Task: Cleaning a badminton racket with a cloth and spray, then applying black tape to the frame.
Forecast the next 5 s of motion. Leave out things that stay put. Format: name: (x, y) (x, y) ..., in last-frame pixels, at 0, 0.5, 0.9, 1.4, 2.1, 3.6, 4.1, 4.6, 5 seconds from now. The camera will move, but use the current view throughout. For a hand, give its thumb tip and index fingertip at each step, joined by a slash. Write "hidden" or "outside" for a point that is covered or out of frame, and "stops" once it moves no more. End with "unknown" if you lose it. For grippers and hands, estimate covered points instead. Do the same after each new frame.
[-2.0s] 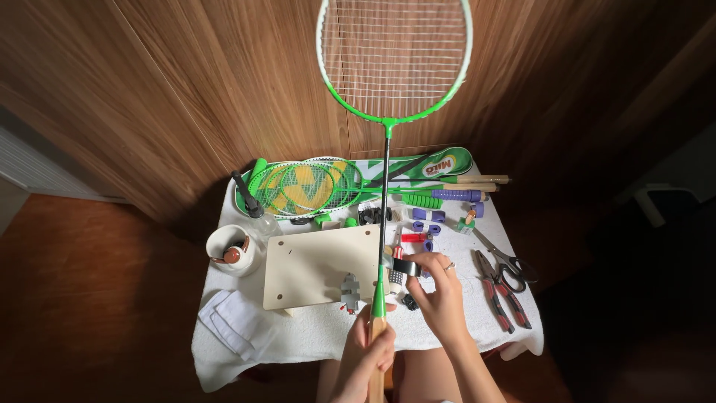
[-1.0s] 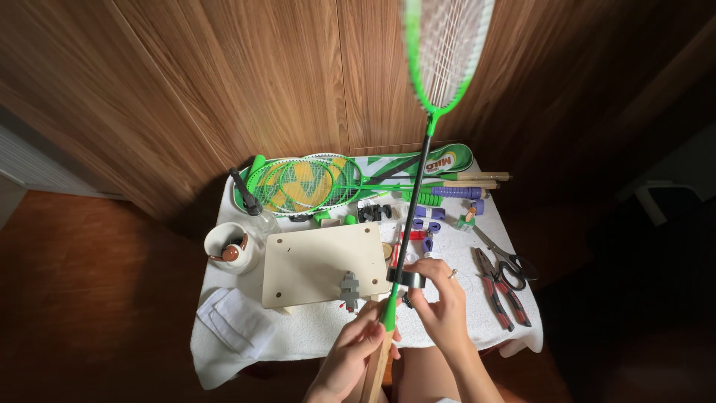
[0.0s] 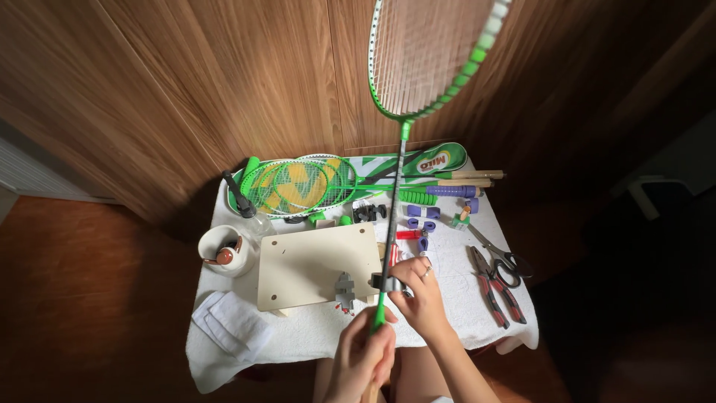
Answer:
green and white badminton racket with black-taped shaft: (399, 168) (343, 163) (366, 158) (390, 155) (386, 163) (426, 180) (419, 160) (420, 159) (415, 153)
roll of black tape: (386, 282) (398, 269) (398, 270) (400, 272) (393, 279) (379, 250) (397, 261) (392, 261) (388, 266)
left hand: (387, 327)/(394, 325) (361, 288)/(384, 278) (382, 292)/(375, 281) (370, 289)/(392, 294) (380, 294)/(378, 298) (360, 301)/(341, 299) (373, 310)/(362, 300) (395, 329)/(392, 330) (395, 328)/(411, 335)
right hand: (392, 289)/(393, 274) (402, 276)/(403, 262) (404, 277)/(406, 262) (403, 278)/(406, 264) (398, 288)/(399, 269) (384, 279)/(402, 242) (398, 274)/(400, 253) (404, 275)/(402, 251) (400, 283)/(404, 252)

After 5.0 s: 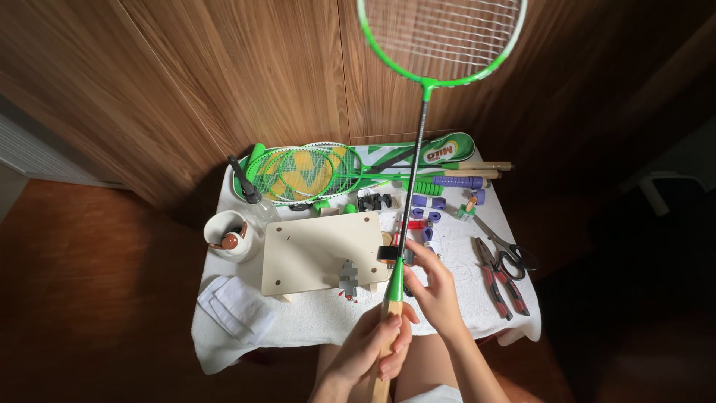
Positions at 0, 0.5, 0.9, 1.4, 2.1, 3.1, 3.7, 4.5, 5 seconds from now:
green and white badminton racket with black-taped shaft: (420, 140) (358, 139) (283, 167) (279, 163) (261, 183) (411, 112) (419, 113) (427, 115) (434, 150)
roll of black tape: (390, 254) (386, 256) (379, 271) (364, 282) (387, 265) (407, 245) (427, 260) (425, 263) (403, 269)
left hand: (397, 316)/(413, 322) (436, 317)/(444, 316) (404, 317)/(392, 316) (379, 298)/(358, 285) (406, 269)/(384, 251) (402, 288)/(394, 285) (406, 285)/(396, 281) (418, 309)/(412, 319) (405, 307)/(399, 327)
right hand: (403, 271)/(407, 241) (457, 351)/(446, 313) (448, 357)/(454, 314) (450, 349)/(450, 316) (412, 348)/(422, 311) (419, 290)/(433, 258) (423, 270)/(431, 258) (421, 272)/(427, 257) (421, 284)/(410, 258)

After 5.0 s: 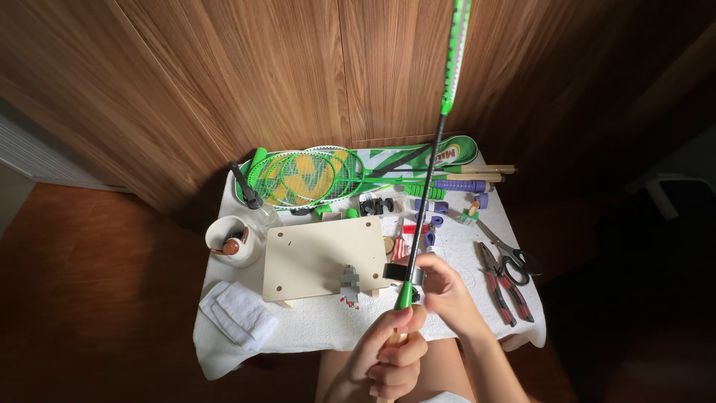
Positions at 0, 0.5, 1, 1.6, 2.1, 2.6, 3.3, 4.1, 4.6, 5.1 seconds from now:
green and white badminton racket with black-taped shaft: (434, 154) (465, 182) (484, 192) (484, 194) (481, 200) (485, 211) (497, 224) (490, 218) (447, 160) (397, 134)
roll of black tape: (403, 273) (415, 289) (408, 277) (417, 260) (407, 250) (409, 248) (414, 247) (423, 245) (420, 238) (420, 238)
large black-handled scissors: (507, 252) (507, 252) (507, 252) (500, 246) (517, 253) (501, 269) (471, 259) (470, 253) (507, 239) (505, 235)
small toy figure on green base: (470, 212) (470, 212) (470, 212) (470, 212) (470, 212) (454, 230) stops
left hand: (404, 311)/(397, 332) (409, 316)/(409, 322) (412, 266)/(404, 262) (414, 248)/(406, 246) (409, 235)/(402, 235) (412, 234)/(406, 232) (421, 237)/(417, 234) (423, 231)/(418, 229) (390, 227)/(393, 226) (372, 247)/(385, 245)
right hand: (420, 288)/(409, 262) (438, 244)/(424, 239) (433, 239)/(424, 237) (507, 260)/(518, 250) (523, 270)/(540, 262) (521, 294)/(533, 276) (484, 281)/(503, 254) (481, 272)/(498, 249) (508, 258)/(527, 250) (506, 248)/(524, 240)

